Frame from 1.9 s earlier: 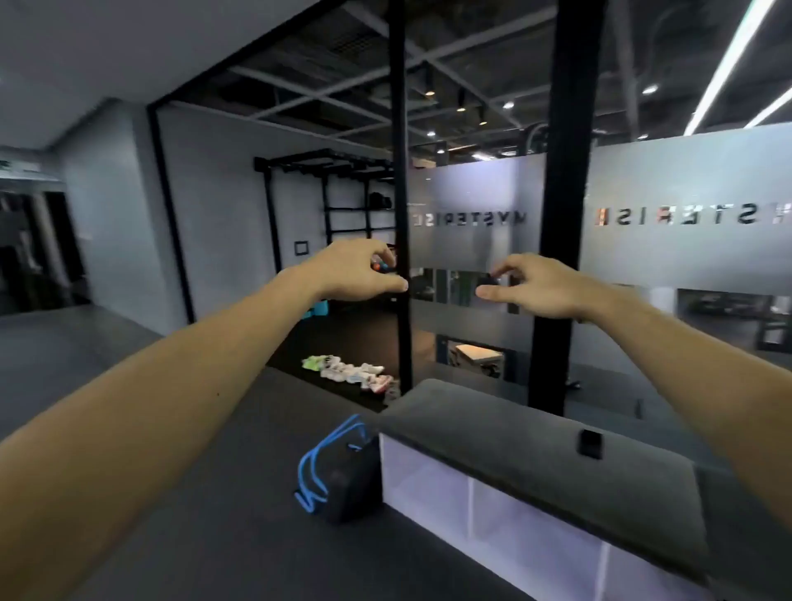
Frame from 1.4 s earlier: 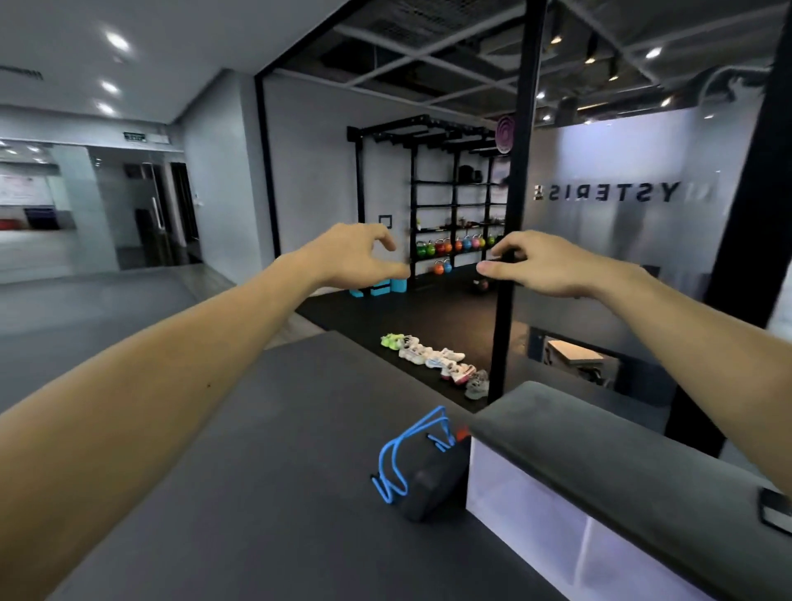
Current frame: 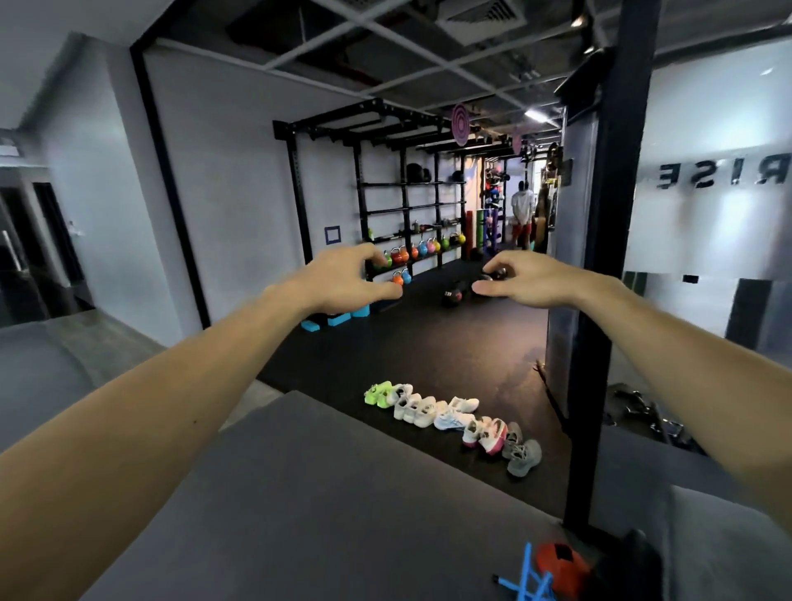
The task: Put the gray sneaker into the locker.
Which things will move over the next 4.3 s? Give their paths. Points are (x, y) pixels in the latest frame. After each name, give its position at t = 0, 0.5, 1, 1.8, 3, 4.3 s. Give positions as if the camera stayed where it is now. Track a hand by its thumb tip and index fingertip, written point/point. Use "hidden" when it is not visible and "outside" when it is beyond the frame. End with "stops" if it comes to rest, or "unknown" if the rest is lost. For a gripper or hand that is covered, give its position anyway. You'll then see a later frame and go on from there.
gray sneaker: (525, 457) (525, 457) (525, 457) (525, 457) (525, 457) (532, 439)
left hand: (402, 284)/(388, 259) (395, 254)/(390, 242) (423, 252)/(424, 244) (488, 248)/(489, 244) (518, 376)/(522, 374) (505, 435)/(512, 436)
right hand: (472, 282)/(481, 268) (435, 258)/(447, 251) (453, 256)/(464, 254) (510, 253)/(520, 253) (530, 376)/(537, 378) (520, 441)/(522, 439)

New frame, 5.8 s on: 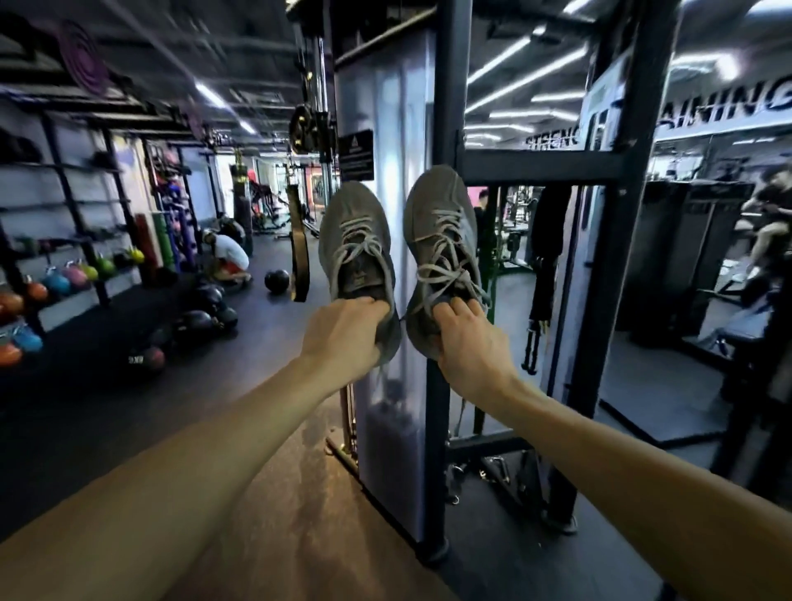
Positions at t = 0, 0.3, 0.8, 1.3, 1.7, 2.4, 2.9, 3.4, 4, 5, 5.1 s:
gray sneaker: (360, 266) (403, 248) hidden hidden hidden hidden hidden hidden hidden hidden hidden
gray sneaker: (443, 257) (570, 220) hidden hidden hidden hidden hidden hidden hidden hidden hidden
left hand: (383, 340)/(386, 325) (444, 372)/(446, 359) unknown
right hand: (449, 337)/(442, 309) (566, 347)/(558, 301) unknown

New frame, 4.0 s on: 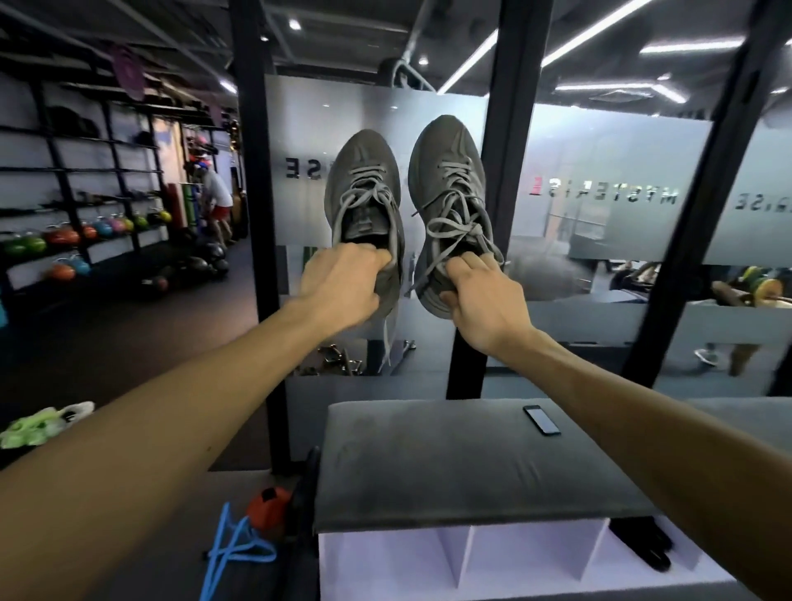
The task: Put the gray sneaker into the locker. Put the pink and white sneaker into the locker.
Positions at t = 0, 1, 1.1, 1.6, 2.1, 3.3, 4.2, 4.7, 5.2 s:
gray sneaker: (365, 221) (372, 505) (366, 557) outside outside (348, 538) (345, 547) stops
gray sneaker: (450, 214) (419, 487) (412, 534) outside outside (370, 536) (375, 541) stops
left hand: (372, 288)/(380, 273) (373, 555)/(378, 541) (371, 598)/(374, 583) outside outside (347, 556)/(352, 542) (378, 557)/(371, 533) (410, 435)/(394, 401) (637, 360)/(500, 237)
right hand: (448, 288)/(450, 273) (416, 544)/(417, 532) (410, 587)/(411, 576) outside outside (371, 554)/(370, 541) (381, 554)/(386, 529) (426, 427)/(426, 392) (742, 309)/(624, 223)

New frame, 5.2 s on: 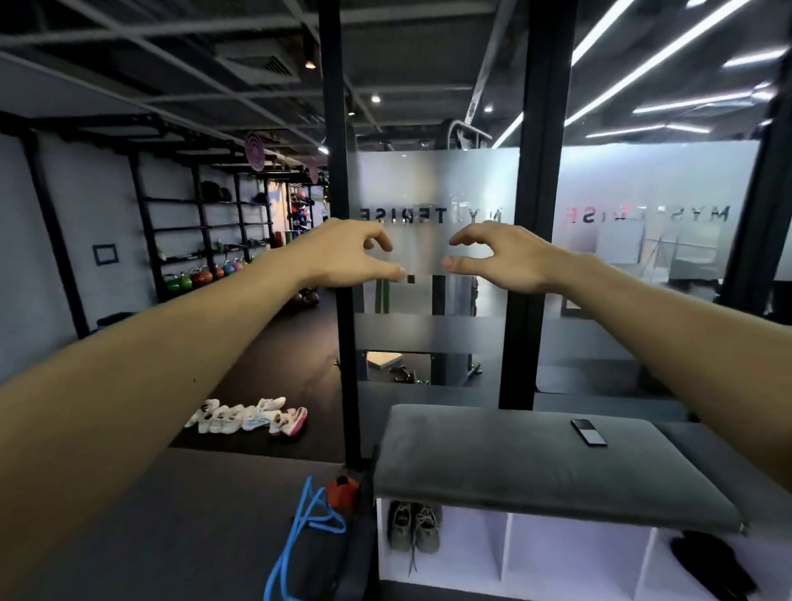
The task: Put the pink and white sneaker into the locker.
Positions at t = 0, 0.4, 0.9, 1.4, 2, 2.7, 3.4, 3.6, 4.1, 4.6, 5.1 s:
left hand: (405, 271)/(392, 247) (299, 329)/(289, 301) (37, 343)/(52, 314) (33, 304)/(43, 285) (88, 263)/(90, 254) (171, 246)/(174, 237) (233, 247)/(236, 242) (247, 252)/(250, 249) (275, 274)/(277, 272) (285, 335)/(287, 334) (281, 397)/(282, 399)
right hand: (443, 261)/(447, 241) (376, 319)/(381, 299) (73, 332)/(137, 312) (63, 293)/(102, 285) (112, 260)/(134, 257) (188, 246)/(203, 246) (244, 248)/(255, 248) (256, 253)/(266, 253) (282, 273)/(290, 275) (290, 335)/(297, 337) (285, 397)/(290, 399)

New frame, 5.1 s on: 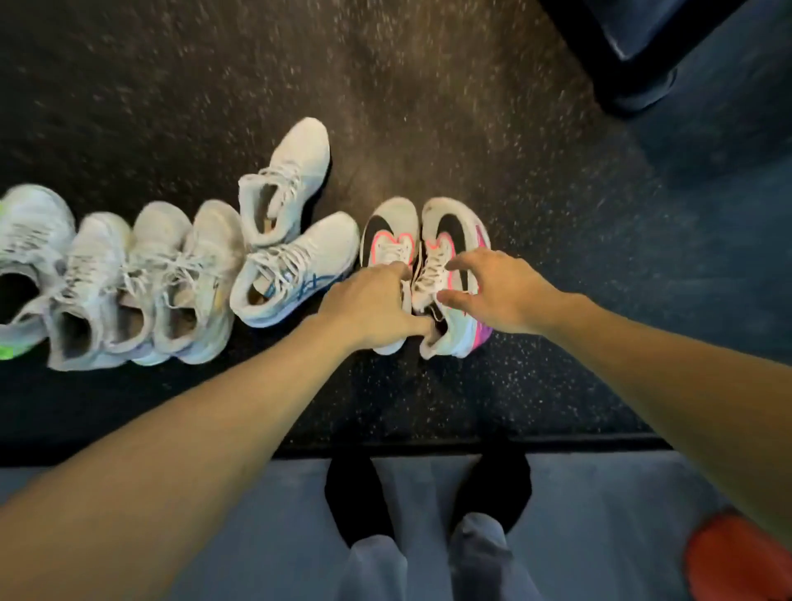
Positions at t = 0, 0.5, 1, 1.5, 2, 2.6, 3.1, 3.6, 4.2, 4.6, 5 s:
pink and white sneaker: (390, 260) (388, 263) (391, 274) (394, 150) hidden hidden hidden hidden hidden hidden hidden
pink and white sneaker: (454, 266) (454, 264) (482, 264) (495, 159) hidden hidden hidden hidden hidden hidden hidden
left hand: (440, 325)/(415, 284) (399, 359)/(395, 337) (402, 346)/(407, 328) (418, 241)/(422, 220) unknown
right hand: (436, 290)/(447, 262) (423, 347)/(418, 327) (483, 344)/(476, 316) (489, 246)/(498, 222) unknown

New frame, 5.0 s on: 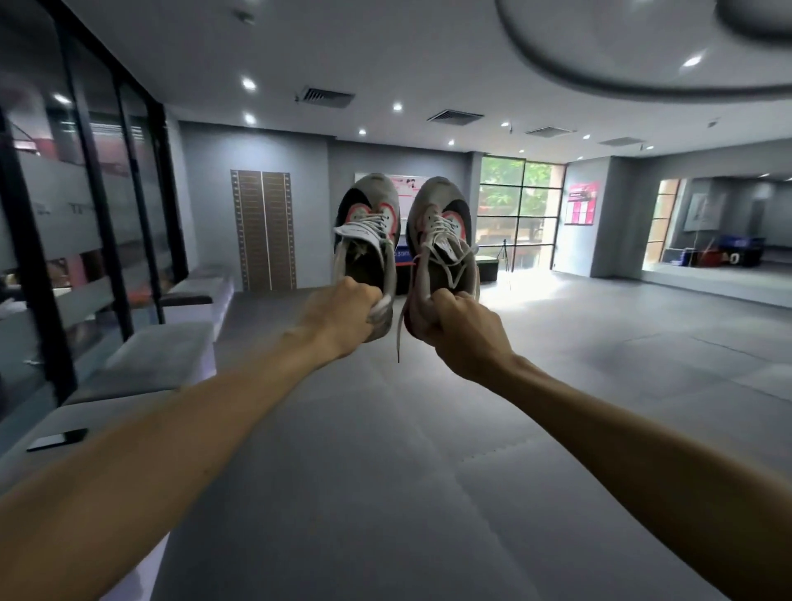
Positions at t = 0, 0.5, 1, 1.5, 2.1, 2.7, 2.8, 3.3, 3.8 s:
pink and white sneaker: (368, 250) (398, 241) (359, 226) (280, 218) (187, 224) (161, 242) (160, 250) (119, 332) (146, 438)
pink and white sneaker: (441, 255) (445, 236) (393, 223) (308, 217) (205, 219) (161, 238) (159, 245) (117, 322) (139, 418)
left hand: (370, 318)/(368, 319) (405, 280)/(404, 279) (366, 257)/(366, 256) (286, 244)/(286, 244) (198, 255)/(198, 252) (171, 278)/(182, 272) (171, 283)/(179, 279) (132, 369)/(138, 366) (156, 462)/(163, 455)
right hand: (425, 318)/(438, 317) (436, 272)/(444, 270) (388, 249)/(393, 246) (307, 240)/(312, 236) (213, 246)/(211, 239) (174, 268)/(170, 261) (173, 275)/(168, 268) (130, 358)/(129, 353) (152, 444)/(149, 437)

